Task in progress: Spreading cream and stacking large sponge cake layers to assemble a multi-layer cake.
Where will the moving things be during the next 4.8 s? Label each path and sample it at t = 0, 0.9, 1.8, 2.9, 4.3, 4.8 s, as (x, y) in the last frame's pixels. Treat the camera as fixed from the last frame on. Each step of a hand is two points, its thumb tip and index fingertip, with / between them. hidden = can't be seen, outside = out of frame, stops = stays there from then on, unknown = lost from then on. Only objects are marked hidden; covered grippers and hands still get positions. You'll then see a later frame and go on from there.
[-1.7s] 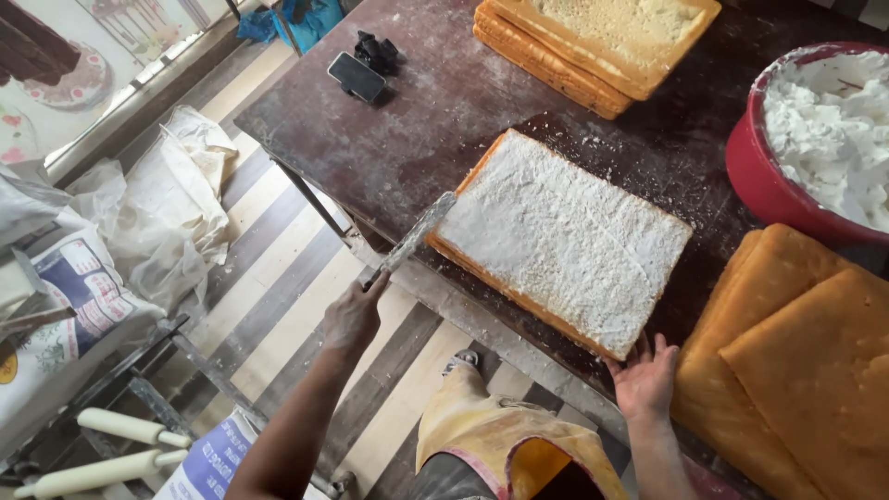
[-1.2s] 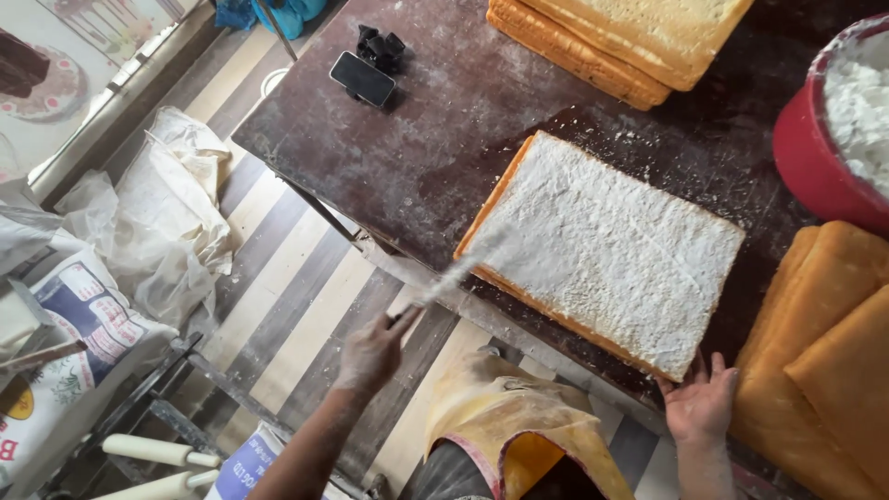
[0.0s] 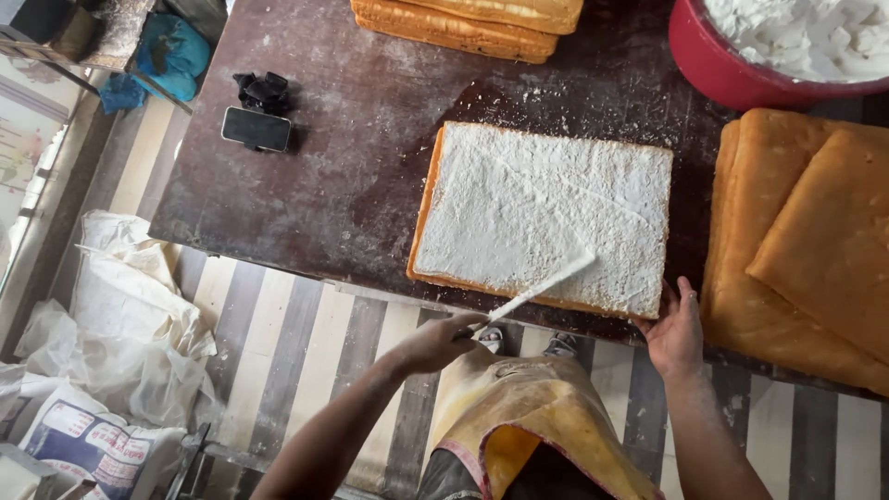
long palette knife with black handle: (528, 294) (532, 319) (503, 320) (472, 243) (614, 242) (564, 324)
left hand: (469, 340)/(480, 315) (507, 395)/(507, 368) (510, 405)/(498, 374) (489, 316)/(481, 292) (576, 296)/(578, 268) (503, 348)/(517, 332)
right hand: (694, 294)/(681, 277) (679, 288)/(663, 269) (701, 287)/(656, 272) (688, 277)/(660, 261) (703, 268)/(662, 251) (711, 279)/(656, 253)

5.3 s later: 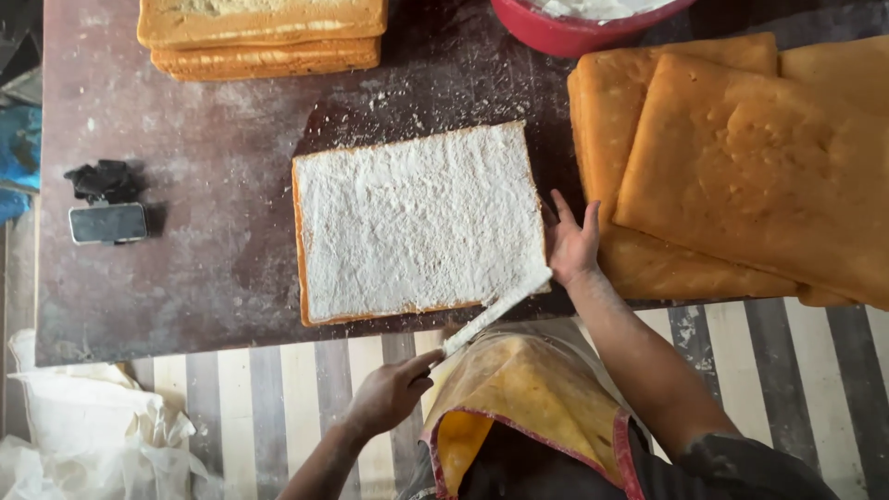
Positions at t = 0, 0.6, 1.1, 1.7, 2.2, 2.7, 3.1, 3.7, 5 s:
long palette knife with black handle: (486, 318) (336, 321) (359, 298) (320, 219) (464, 55) (543, 2) stops
golden-brown sponge cake sheet: (761, 174) (761, 174) (761, 174) (761, 174) (761, 174) (761, 174) (778, 171) (697, 218) (380, 202)
left hand: (429, 374)/(439, 350) (284, 408)/(305, 373) (308, 368)/(326, 336) (286, 282)/(298, 251) (445, 158)/(439, 119) (533, 106)/(505, 84) (651, 169)/(628, 153) (509, 209)/(516, 157) (265, 256)/(269, 229)
right hand: (602, 202)/(550, 190) (566, 228)/(562, 205) (564, 224)/(562, 201) (562, 223)/(559, 199) (550, 249)/(552, 215) (849, 254)/outside (879, 238)/(882, 230) (888, 203)/(864, 198) (512, 196)/(524, 168)

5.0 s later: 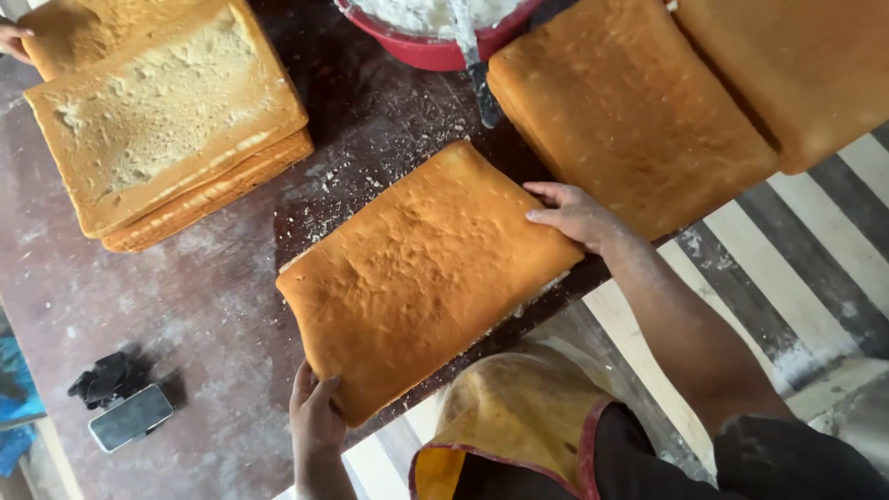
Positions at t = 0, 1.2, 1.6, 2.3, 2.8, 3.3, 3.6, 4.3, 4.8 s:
golden-brown sponge cake sheet: (424, 275) (453, 288) (416, 305) (398, 319) (402, 291) (422, 264) (426, 260) (431, 285) (443, 292)
left hand: (332, 377)/(322, 351) (319, 338)/(308, 327) (325, 371)/(319, 369) (335, 402)/(326, 398) (355, 419)/(347, 414) (359, 395)/(360, 399) (364, 383)/(356, 379) (362, 409)/(344, 398) (373, 422)/(358, 411)
right hand: (529, 217)/(523, 189) (501, 182)/(499, 169) (435, 221)/(429, 203) (300, 289)/(290, 280) (486, 215)/(488, 191) (529, 185)/(526, 179) (525, 194)/(527, 186) (524, 224)/(515, 223) (526, 208)/(521, 213)

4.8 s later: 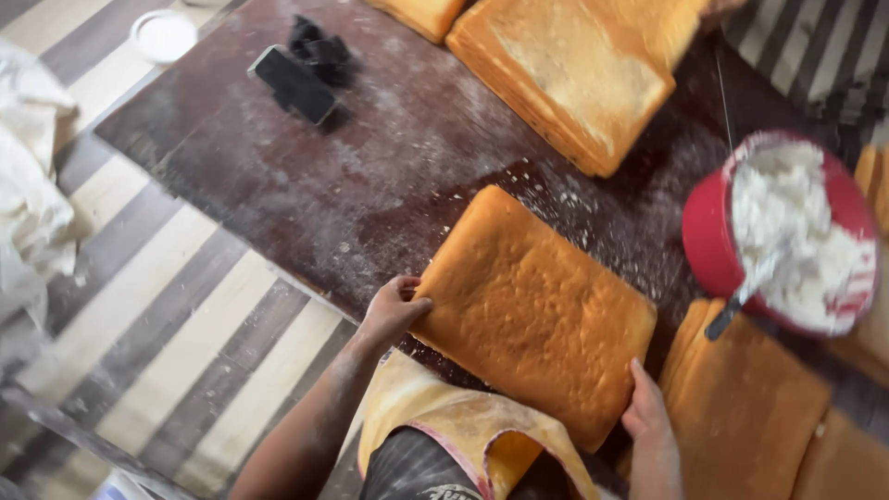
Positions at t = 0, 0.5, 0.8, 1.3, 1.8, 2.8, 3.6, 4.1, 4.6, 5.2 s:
golden-brown sponge cake sheet: (532, 314) (536, 314) (540, 322) (548, 317) (546, 308) (570, 342) (567, 356) (557, 360) (575, 366) (585, 369)
left hand: (427, 302)/(419, 281) (414, 312)/(411, 303) (415, 302)/(409, 285) (422, 296)/(417, 274) (501, 282)/(508, 255) (643, 313)/(644, 304) (626, 325)/(621, 323) (631, 321)/(630, 319) (639, 335)/(640, 337) (651, 335)/(654, 335)
right hand: (635, 360)/(618, 355) (610, 389)/(608, 389) (634, 367)/(644, 363) (655, 317)/(664, 315) (615, 341)/(635, 330) (588, 455)/(584, 450) (591, 451)/(586, 447) (591, 460)/(580, 449) (621, 419)/(612, 409) (637, 400)/(629, 395)

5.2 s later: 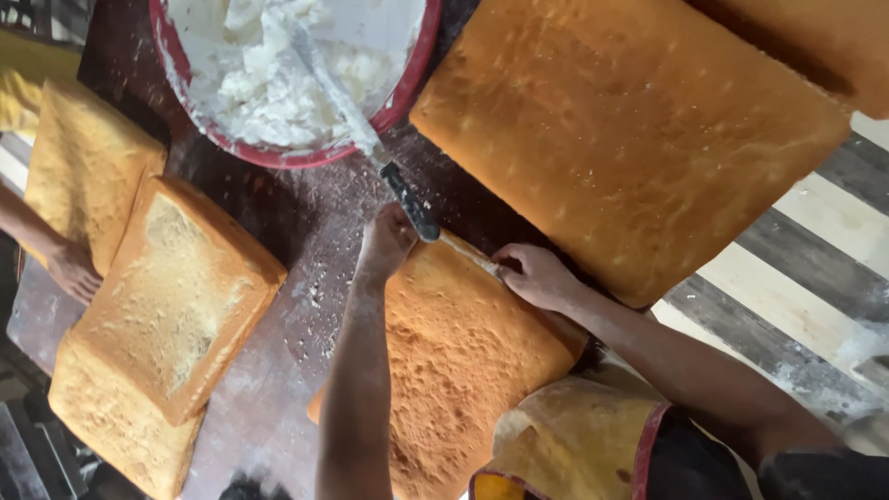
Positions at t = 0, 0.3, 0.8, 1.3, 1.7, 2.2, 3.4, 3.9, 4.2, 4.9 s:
golden-brown sponge cake sheet: (447, 364) (450, 358) (443, 359) (440, 359) (441, 355) (445, 361) (425, 343) (404, 438) (427, 446) (422, 454)
left hand: (426, 230)/(427, 220) (426, 253)/(419, 244) (430, 243)/(425, 238) (434, 238)/(422, 230) (427, 238)/(418, 229) (453, 258)/(424, 220) (411, 476)/(387, 466) outside outside outside
right hand: (496, 271)/(496, 262) (484, 257)/(482, 250) (475, 282)/(491, 272) (551, 344)/(566, 322) (559, 325)/(569, 311) (501, 315)/(497, 263) (509, 296)/(503, 250) (340, 449)/(301, 436) (328, 438)/(321, 415) (328, 444)/(332, 425)

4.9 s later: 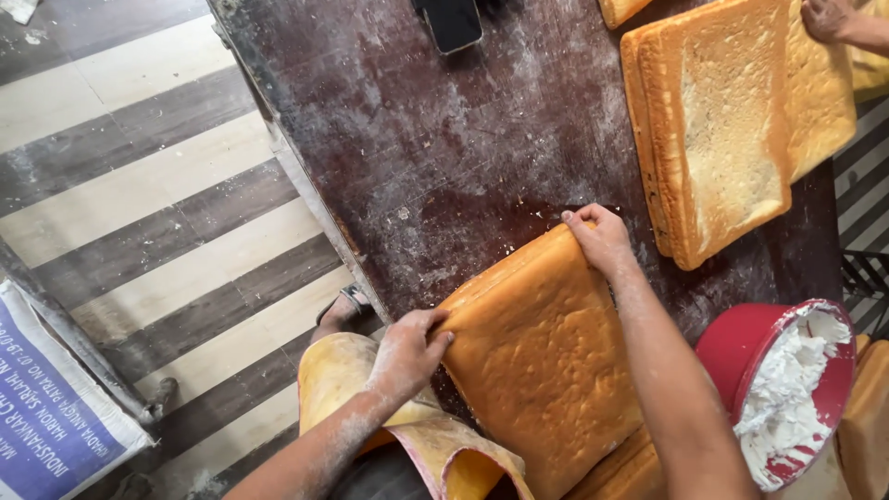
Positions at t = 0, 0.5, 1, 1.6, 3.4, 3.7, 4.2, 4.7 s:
golden-brown sponge cake sheet: (549, 358) (577, 350) (579, 364) stops
left hand: (449, 334)/(443, 313) (469, 327)/(467, 306) (575, 333)/(600, 294) (503, 362)/(532, 328) (544, 470)/(559, 462) outside (710, 473)/(702, 450) (743, 460)/(730, 437)
right hand: (563, 215)/(571, 224) (562, 288)/(599, 257) (621, 402)/(655, 395) outside outside outside outside outside

